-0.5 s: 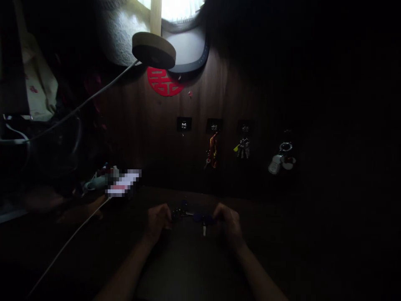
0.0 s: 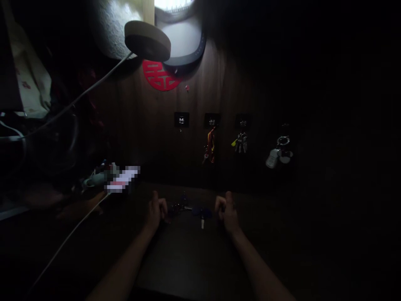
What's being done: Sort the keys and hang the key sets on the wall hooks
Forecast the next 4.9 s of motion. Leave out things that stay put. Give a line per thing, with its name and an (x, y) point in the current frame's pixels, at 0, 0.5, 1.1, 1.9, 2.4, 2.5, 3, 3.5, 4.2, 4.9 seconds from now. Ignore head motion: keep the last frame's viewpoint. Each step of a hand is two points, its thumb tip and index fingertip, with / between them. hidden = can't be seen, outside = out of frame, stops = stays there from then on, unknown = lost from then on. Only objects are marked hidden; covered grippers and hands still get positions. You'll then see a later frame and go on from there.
small blue key fob on a ring: (184, 199) (184, 198) (182, 196) (179, 136) stops
silver keys with blue fobs: (199, 214) (199, 214) (199, 214) (199, 214) (199, 214) (199, 214) (199, 214) (199, 214) (196, 211) (198, 195)
left hand: (155, 192)/(165, 215) (184, 191)/(183, 190) (182, 196)/(182, 196) (180, 130)/(177, 129) (182, 133)/(182, 130) (181, 136)/(181, 132) (177, 164)/(178, 161) (170, 194)/(172, 191) (189, 202)/(191, 196) (195, 185)/(196, 189)
right hand: (228, 192)/(219, 212) (209, 205)/(205, 203) (209, 205)/(205, 205) (208, 205)/(205, 206) (208, 206)/(204, 206) (208, 206)/(204, 206) (208, 206)/(204, 206) (207, 206)/(204, 206) (206, 207)/(203, 208) (210, 197)/(206, 199)

